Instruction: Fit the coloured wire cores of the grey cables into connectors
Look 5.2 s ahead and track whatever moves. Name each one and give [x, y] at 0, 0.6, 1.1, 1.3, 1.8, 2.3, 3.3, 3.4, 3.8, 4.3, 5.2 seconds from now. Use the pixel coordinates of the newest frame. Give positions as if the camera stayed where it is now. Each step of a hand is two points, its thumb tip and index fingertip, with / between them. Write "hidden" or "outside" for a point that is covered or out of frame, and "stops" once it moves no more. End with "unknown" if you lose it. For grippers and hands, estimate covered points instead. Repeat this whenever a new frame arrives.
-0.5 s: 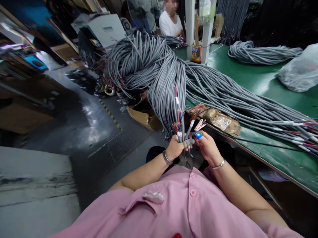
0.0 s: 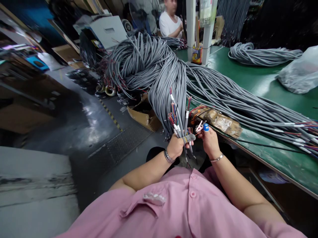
bunch of grey cables with coloured wire ends: [178, 128] [179, 128] [177, 129] [179, 129] [178, 129] [168, 131] [169, 138] [167, 138] [141, 147] [138, 144] [174, 132]
single grey cable with white sleeve: [186, 124] [188, 124] [185, 124] [188, 124] [185, 125] [175, 125] [180, 149] [181, 148] [193, 154] [208, 157] hidden
left hand: [194, 135]/[191, 139] [194, 137]/[192, 141] [194, 134]/[192, 137] [196, 134]/[194, 136] [193, 135]/[191, 139] [184, 137]/[184, 135] [186, 158]/[185, 151] [183, 160]/[183, 152] [160, 154]/[165, 148] [153, 151]/[163, 148] [191, 145]/[192, 145]
right hand: [206, 125]/[199, 129] [212, 123]/[200, 127] [208, 123]/[200, 126] [208, 123]/[199, 127] [211, 123]/[200, 126] [213, 133]/[207, 136] [183, 156]/[183, 142] unknown

